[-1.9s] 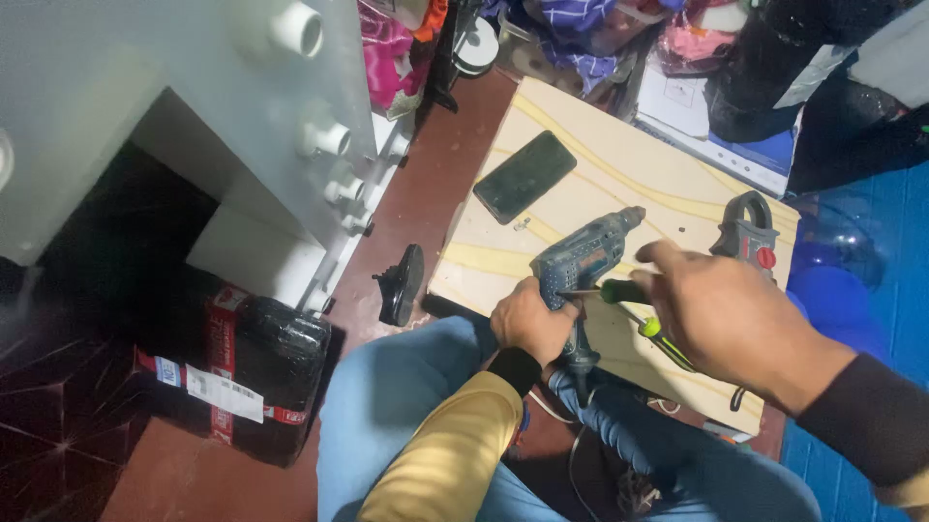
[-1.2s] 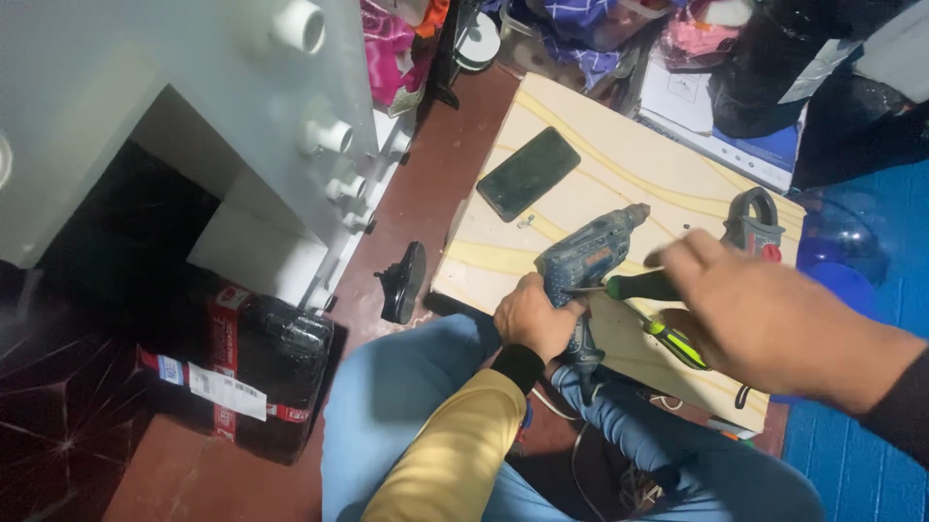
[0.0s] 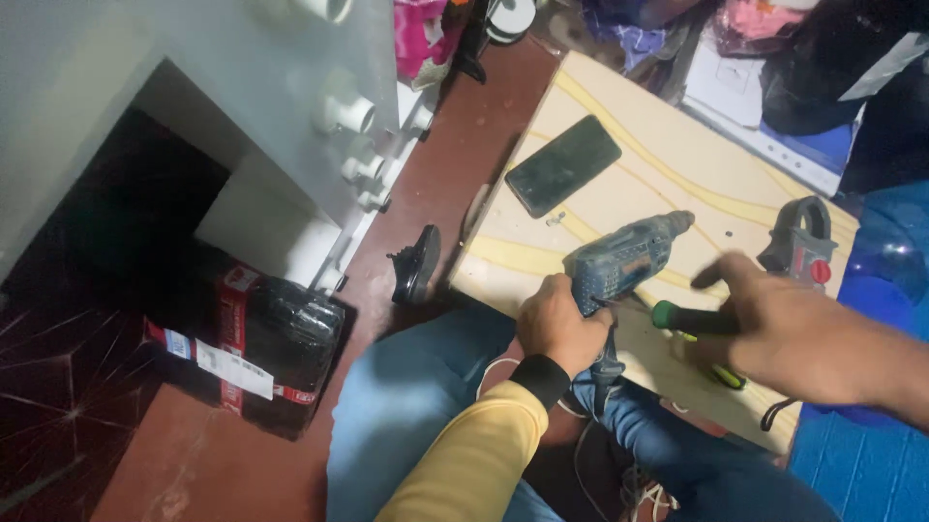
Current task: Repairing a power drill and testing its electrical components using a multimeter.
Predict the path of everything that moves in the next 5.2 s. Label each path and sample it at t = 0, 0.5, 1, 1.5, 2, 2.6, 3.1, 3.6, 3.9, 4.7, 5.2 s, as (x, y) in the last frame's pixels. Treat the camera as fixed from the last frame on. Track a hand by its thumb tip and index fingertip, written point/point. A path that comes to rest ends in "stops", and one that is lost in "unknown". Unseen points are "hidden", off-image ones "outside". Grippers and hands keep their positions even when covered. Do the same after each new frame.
dark green-handled screwdriver: (674, 316) (660, 311) (652, 310) (649, 316) (658, 305) (651, 307) (640, 307) (643, 312) (644, 315) (638, 315) (637, 321)
right hand: (686, 345)/(704, 297) (691, 300)/(683, 300) (688, 345)/(687, 337) (713, 367)/(688, 328) (749, 349)/(681, 303) (695, 359)/(682, 310) (654, 307)/(664, 297) (685, 358)/(660, 299) (658, 336)/(676, 295) (706, 364)/(671, 319) (714, 393)/(698, 364)

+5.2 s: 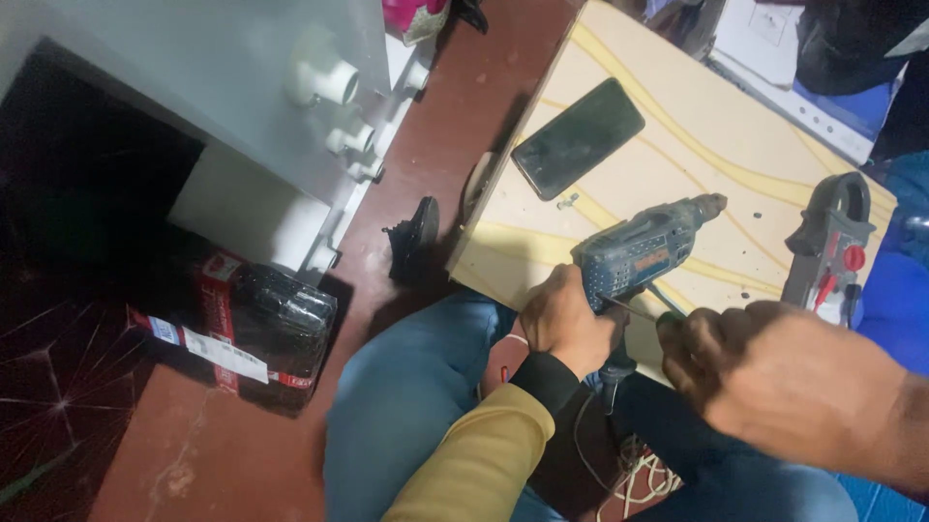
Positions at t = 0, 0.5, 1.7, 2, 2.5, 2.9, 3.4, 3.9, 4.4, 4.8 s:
dark blue power drill: (633, 252) (632, 258) (690, 255) (681, 254) (669, 250) (666, 251) (667, 249) (668, 241) stops
dark green-handled screwdriver: (665, 323) (660, 327) (751, 304) (774, 283) (714, 260) (710, 262) (902, 276) (856, 275) (866, 296) (802, 286)
left hand: (625, 308)/(583, 284) (625, 311)/(582, 291) (679, 283)/(679, 220) (672, 294)/(686, 212) (665, 288)/(670, 205) (660, 290)/(662, 206) (673, 291)/(703, 229) (673, 281)/(693, 257) (684, 279)/(695, 260) (676, 284)/(693, 257)
right hand: (752, 412)/(733, 375) (687, 368)/(673, 309) (740, 320)/(750, 317) (735, 286)/(728, 291) (676, 270)/(674, 270) (675, 267)/(683, 275) (912, 295)/outside (846, 287)/(906, 251) (871, 331)/(887, 292) (809, 299)/(835, 259)

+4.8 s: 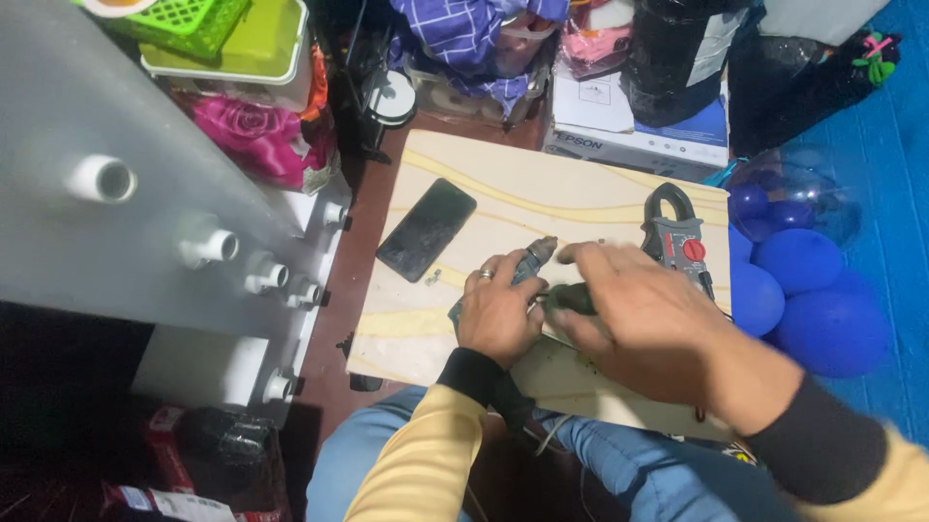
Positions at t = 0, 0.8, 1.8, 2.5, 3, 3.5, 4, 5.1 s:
dark green-handled screwdriver: (563, 297) (577, 285) stops
left hand: (537, 313)/(543, 288) (533, 323)/(504, 264) (534, 325)/(505, 267) (537, 323)/(503, 265) (539, 325)/(508, 267) (538, 325)/(507, 266) (539, 324)/(509, 271) (536, 325)/(513, 264)
right hand: (565, 306)/(582, 269) (603, 289)/(609, 247) (583, 286)/(584, 253) (600, 288)/(597, 260) (584, 286)/(597, 256) (593, 294)/(597, 268) (601, 303)/(577, 255) (605, 296)/(606, 289)

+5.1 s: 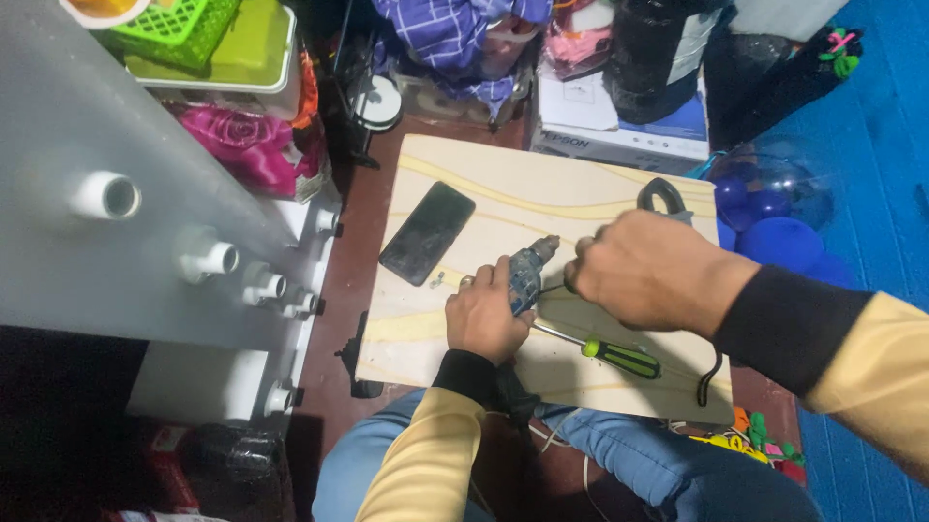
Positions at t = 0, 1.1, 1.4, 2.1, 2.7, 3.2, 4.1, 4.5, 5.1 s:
dark blue power drill: (518, 286) (514, 285) (513, 303) (594, 473) outside outside outside outside outside
dark green-handled screwdriver: (570, 280) (648, 318) (665, 334) stops
left hand: (529, 318)/(504, 259) (537, 316)/(490, 266) (548, 338)/(507, 296) (528, 399)/(572, 393) outside/(716, 448) outside/(706, 509) outside/(695, 499) outside/(693, 506) outside
right hand: (596, 285)/(597, 279) (670, 348)/(683, 321) (671, 364)/(688, 337) outside/(590, 506) outside outside outside outside outside

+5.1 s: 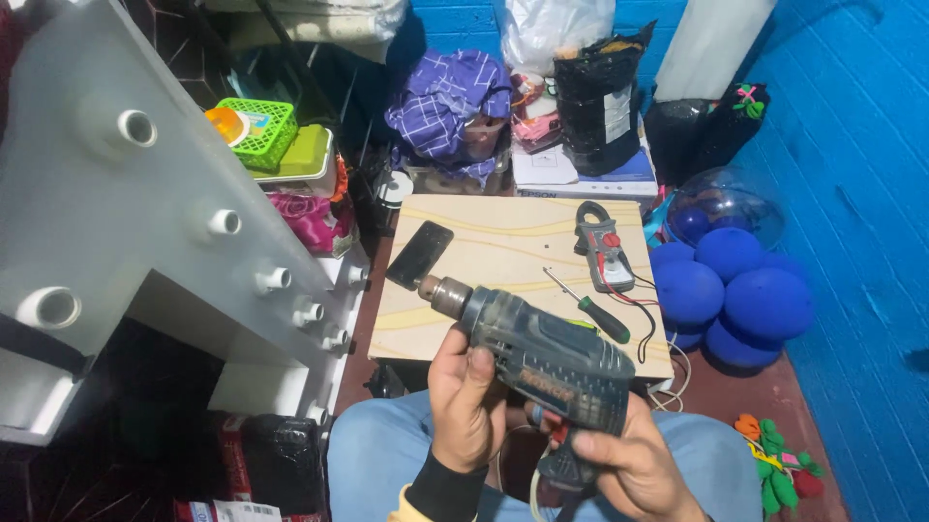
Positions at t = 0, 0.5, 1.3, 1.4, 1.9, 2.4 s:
dark blue power drill: (549, 360) (547, 373) (450, 397) (425, 373) (437, 310) (468, 311)
white power cord with plug: (534, 493) (534, 493) (614, 410) (645, 391) (744, 394) (823, 397)
left hand: (480, 350)/(494, 311) (482, 341)/(520, 312) (456, 393)/(448, 364) (424, 373)/(429, 347) (443, 303)/(444, 291) (475, 302)/(462, 278)
right hand: (577, 441)/(557, 389) (543, 453)/(569, 382) (568, 464)/(564, 411) (627, 401)/(630, 393) unknown

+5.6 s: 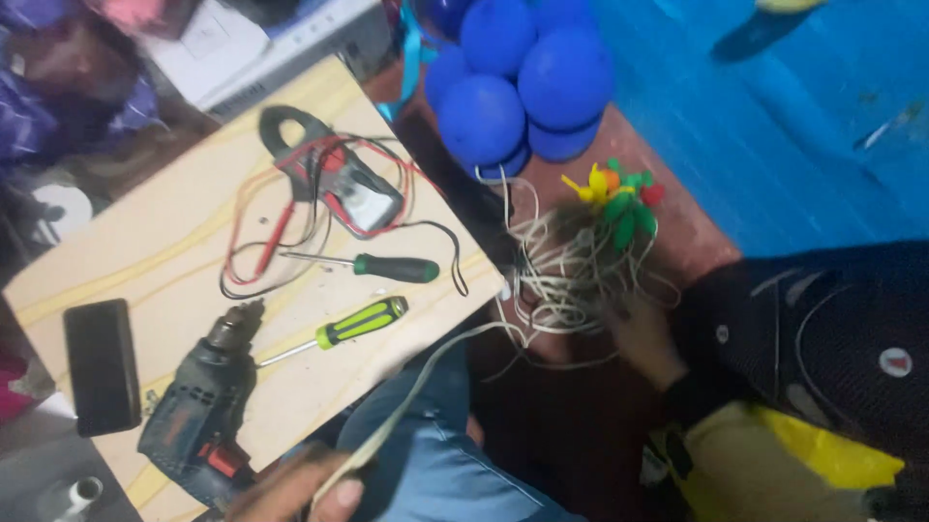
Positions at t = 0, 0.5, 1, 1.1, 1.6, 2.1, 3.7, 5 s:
white power cord with plug: (399, 413) (565, 334) (437, 401) (391, 435) (393, 413) (379, 419) (388, 408) hidden
red multimeter probe lead: (273, 244) (273, 244) (273, 244) (273, 244) (273, 244) (273, 244) (510, 162) (503, 168)
right hand: (595, 308)/(594, 310) (533, 394)/(532, 392) (602, 295)/(590, 292) (630, 266)/(615, 261) (428, 438)/(412, 400) (310, 266)/(308, 254) (485, 185)/(474, 177) (487, 154)/(484, 177)

